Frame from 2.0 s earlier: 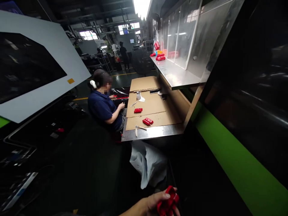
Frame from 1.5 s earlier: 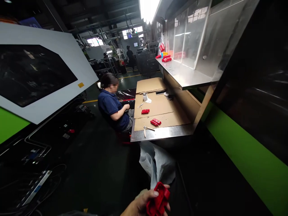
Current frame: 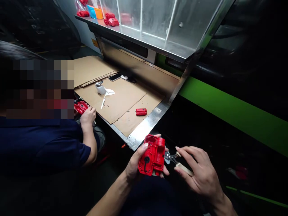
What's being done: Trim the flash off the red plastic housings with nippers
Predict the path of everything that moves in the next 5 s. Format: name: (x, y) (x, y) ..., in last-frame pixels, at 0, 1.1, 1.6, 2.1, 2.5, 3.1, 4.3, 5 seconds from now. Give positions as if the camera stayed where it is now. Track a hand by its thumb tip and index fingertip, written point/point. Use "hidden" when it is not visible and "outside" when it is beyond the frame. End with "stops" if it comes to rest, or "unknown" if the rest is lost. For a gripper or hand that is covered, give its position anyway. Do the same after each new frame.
red plastic housing: (152, 155) (171, 148) (158, 147) (162, 151) (164, 150) (166, 151) (166, 169) (167, 174)
nippers with cream handles: (177, 161) (194, 148) (194, 146) (188, 150) (173, 152) (174, 151) (179, 152) (169, 158)
left hand: (146, 143)/(155, 133) (165, 133)/(175, 130) (155, 134)/(171, 133) (151, 140)/(158, 129) (155, 147)/(159, 133) (158, 152)/(161, 134) (159, 149)/(172, 148) (163, 155)/(171, 151)
right hand: (178, 167)/(179, 149) (198, 155)/(189, 145) (194, 153)/(190, 142) (188, 154)/(186, 143) (171, 154)/(173, 143) (171, 154)/(173, 141) (174, 149)/(175, 148) (172, 154)/(169, 153)

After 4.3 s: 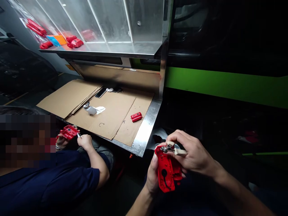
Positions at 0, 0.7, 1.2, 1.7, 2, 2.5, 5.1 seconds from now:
red plastic housing: (168, 170) (169, 175) (148, 158) (152, 159) (152, 158) (147, 171) outside
nippers with cream handles: (173, 150) (167, 158) (224, 151) (201, 118) (197, 122) (207, 144) hidden
left hand: (155, 153)/(170, 145) (160, 157)/(169, 149) (135, 148)/(148, 139) (141, 144)/(158, 135) (142, 145)/(158, 135) (138, 150)/(158, 139) (160, 175)/(172, 191)
right hand: (169, 148)/(169, 147) (169, 153)/(166, 153) (203, 149)/(205, 145) (201, 122)/(200, 122) (201, 128)/(195, 120) (210, 155)/(201, 132) unknown

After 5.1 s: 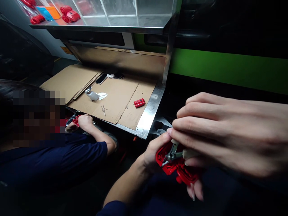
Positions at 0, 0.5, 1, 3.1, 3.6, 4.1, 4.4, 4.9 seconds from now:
red plastic housing: (176, 163) (172, 144) (169, 127) (129, 111) (116, 101) stops
red plastic housing: (140, 103) (140, 103) (140, 103) (140, 103) (138, 101) (148, 104) (165, 126) (164, 143)
nippers with cream handles: hidden (175, 143) (179, 157) (194, 150) (193, 143) (191, 133) (190, 123) (171, 143)
left hand: (174, 132)/(188, 140) (169, 123)/(200, 147) (161, 118)/(169, 111) (132, 109)/(129, 107) (136, 99)/(133, 96) (144, 98)/(147, 99) (154, 116)/(166, 112) (151, 128)/(165, 122)

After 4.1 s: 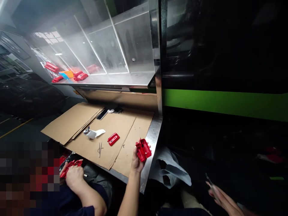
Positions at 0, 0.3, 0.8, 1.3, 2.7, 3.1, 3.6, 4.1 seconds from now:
red plastic housing: (143, 150) (163, 189) outside outside (157, 215) (158, 215) outside outside
nippers with cream handles: (198, 199) (191, 193) outside outside (170, 199) (169, 199) (168, 202) (166, 205)
left hand: (138, 143)/(143, 139) (148, 172)/(162, 162) (142, 201)/(160, 190) (146, 201)/(164, 190) (136, 203)/(147, 182) (137, 205)/(146, 182) (136, 208)/(148, 185) (136, 212)/(146, 186)

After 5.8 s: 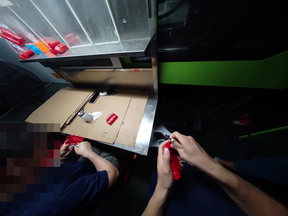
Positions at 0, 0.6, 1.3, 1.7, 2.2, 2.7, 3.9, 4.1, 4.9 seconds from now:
red plastic housing: (174, 161) (154, 148) (155, 155) (157, 163) (161, 176) (167, 184) (169, 181) (170, 175) (159, 156)
nippers with cream handles: (174, 141) (205, 123) (188, 134) (175, 180) (173, 190) (180, 200) (179, 197) (180, 194) (177, 178)
left hand: (167, 148)/(171, 143) (142, 141)/(151, 134) (143, 142)/(163, 141) unknown
right hand: (173, 144)/(172, 144) (196, 125)/(197, 125) (188, 141)/(182, 129) (186, 181)/(162, 176) (183, 192)/(167, 190) (191, 203)/(176, 200) (190, 193)/(184, 197) (195, 189)/(185, 188) (178, 173)/(175, 178)

